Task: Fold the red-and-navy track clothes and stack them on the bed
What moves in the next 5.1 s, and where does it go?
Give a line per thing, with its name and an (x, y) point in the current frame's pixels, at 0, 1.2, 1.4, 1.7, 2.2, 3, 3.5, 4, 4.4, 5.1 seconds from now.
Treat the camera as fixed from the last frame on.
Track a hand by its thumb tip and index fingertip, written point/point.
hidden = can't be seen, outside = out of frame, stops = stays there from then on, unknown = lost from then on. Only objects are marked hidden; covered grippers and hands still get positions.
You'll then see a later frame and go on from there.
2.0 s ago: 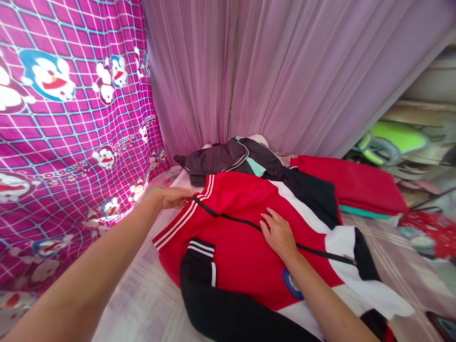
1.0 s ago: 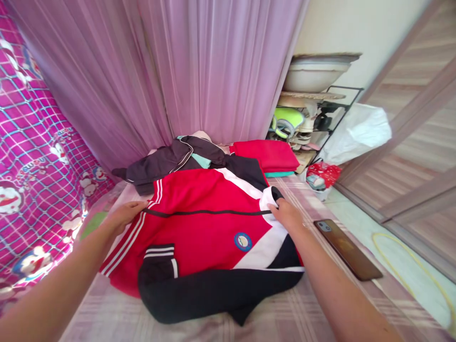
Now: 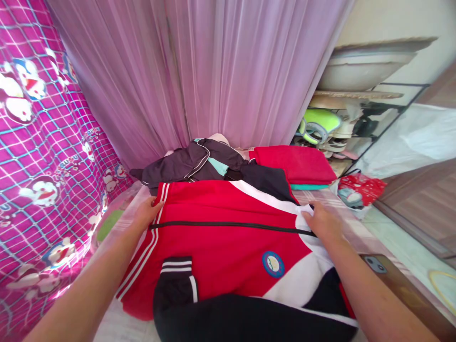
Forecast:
red, white and navy track jacket: (228, 242) (239, 243) (239, 240) (239, 240) (239, 240) (227, 241) (227, 240) (233, 252) (235, 256) (232, 256)
dark purple garment with white piping: (180, 165) (184, 172) (185, 168) (188, 161) (189, 162) (184, 163) stops
left hand: (167, 201)/(163, 202) (183, 210)/(196, 185) (190, 195)/(201, 180) (197, 176)/(205, 166) (195, 189)/(201, 173) (153, 228)/(153, 223) (148, 256)/(146, 245) (148, 261)/(142, 246) (165, 225)/(162, 228) (186, 236)/(186, 223)
right hand: (307, 212)/(312, 204) (245, 230)/(226, 224) (246, 231)/(227, 224) (247, 232)/(226, 224) (239, 227)/(225, 217) (214, 203)/(212, 199) (330, 267)/(342, 253) (351, 257)/(342, 234) (251, 231)/(246, 218) (197, 216)/(193, 205)

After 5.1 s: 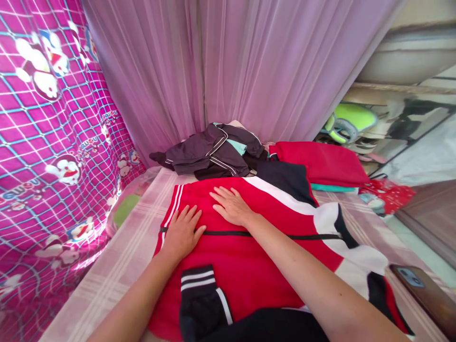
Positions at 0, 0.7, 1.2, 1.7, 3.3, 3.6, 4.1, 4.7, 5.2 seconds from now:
red, white and navy track jacket: (249, 247) (246, 239) stops
right hand: (214, 204)/(210, 193) (199, 179)/(201, 178) (225, 201)/(220, 191) (251, 196)/(249, 186) (267, 187)/(270, 187) (251, 188)/(251, 178) (290, 114)/(294, 109) (257, 153)/(254, 147) (259, 198)/(254, 190)

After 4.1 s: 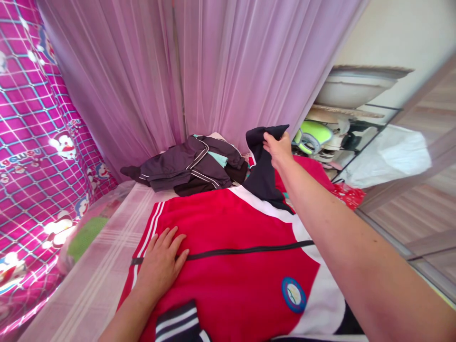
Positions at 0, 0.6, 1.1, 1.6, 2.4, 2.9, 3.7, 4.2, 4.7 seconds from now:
red, white and navy track jacket: (234, 263) (234, 263) (232, 263) (232, 263) (231, 259) (234, 260) (237, 266) (237, 266) (238, 273)
left hand: (186, 249)/(185, 235) (186, 250)/(186, 236) (186, 248)/(185, 235) (186, 246)/(183, 231) (192, 248)/(189, 231) (193, 249)/(190, 232) (194, 248)/(191, 228) (173, 288)/(176, 265) outside/(187, 324)
right hand: (265, 132)/(268, 126) (238, 167)/(235, 161) (243, 212)/(237, 204) (282, 243)/(274, 230) (286, 231)/(284, 219) (315, 236)/(310, 226) (312, 265)/(302, 242) (303, 300)/(291, 285) outside

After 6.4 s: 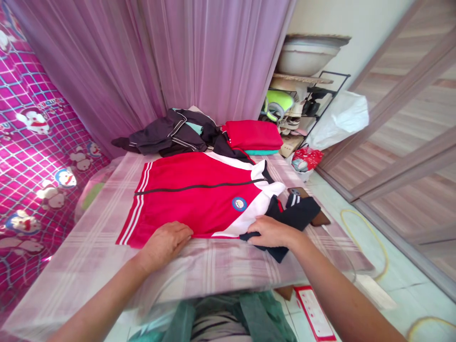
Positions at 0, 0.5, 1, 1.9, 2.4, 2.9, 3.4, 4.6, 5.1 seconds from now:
left hand: (191, 236)/(192, 237) (164, 187)/(165, 189) unknown
right hand: (251, 241)/(250, 241) (241, 177)/(238, 177) (237, 162)/(242, 157) (218, 193)/(219, 181) (241, 195)/(244, 185) (217, 226)/(215, 222) (216, 244)/(217, 244) (217, 231)/(214, 230) (219, 239)/(217, 242)

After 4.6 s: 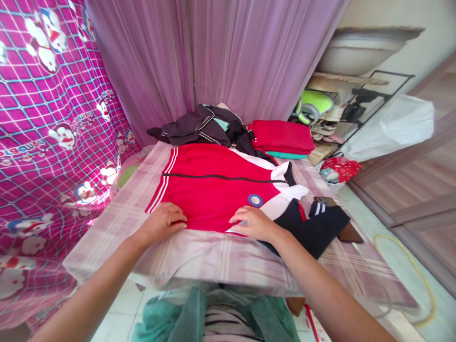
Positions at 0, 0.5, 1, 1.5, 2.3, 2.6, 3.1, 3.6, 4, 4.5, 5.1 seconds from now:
left hand: (186, 223)/(186, 223) (166, 217)/(174, 216) (168, 211)/(168, 214) (197, 187)/(195, 177) (196, 188)/(192, 177) (196, 188)/(192, 176) (196, 188)/(194, 178) (194, 203)/(194, 193) (192, 203)/(192, 204) (192, 203)/(191, 206) (192, 203)/(193, 202)
right hand: (234, 225)/(230, 224) (235, 233)/(232, 236) (231, 211)/(229, 214) (262, 191)/(264, 182) (269, 175)/(270, 169) (246, 194)/(246, 184) (276, 196)/(275, 187) (267, 207)/(270, 197) stops

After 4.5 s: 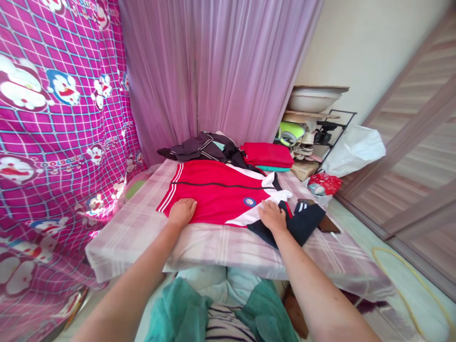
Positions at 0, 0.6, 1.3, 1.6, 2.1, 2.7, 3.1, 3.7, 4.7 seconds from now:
right hand: (260, 207)/(262, 201) (260, 208)/(262, 201) (251, 192)/(249, 189) (248, 198)/(244, 192) (248, 198)/(245, 192) (247, 196)/(245, 192) (258, 204)/(257, 200) stops

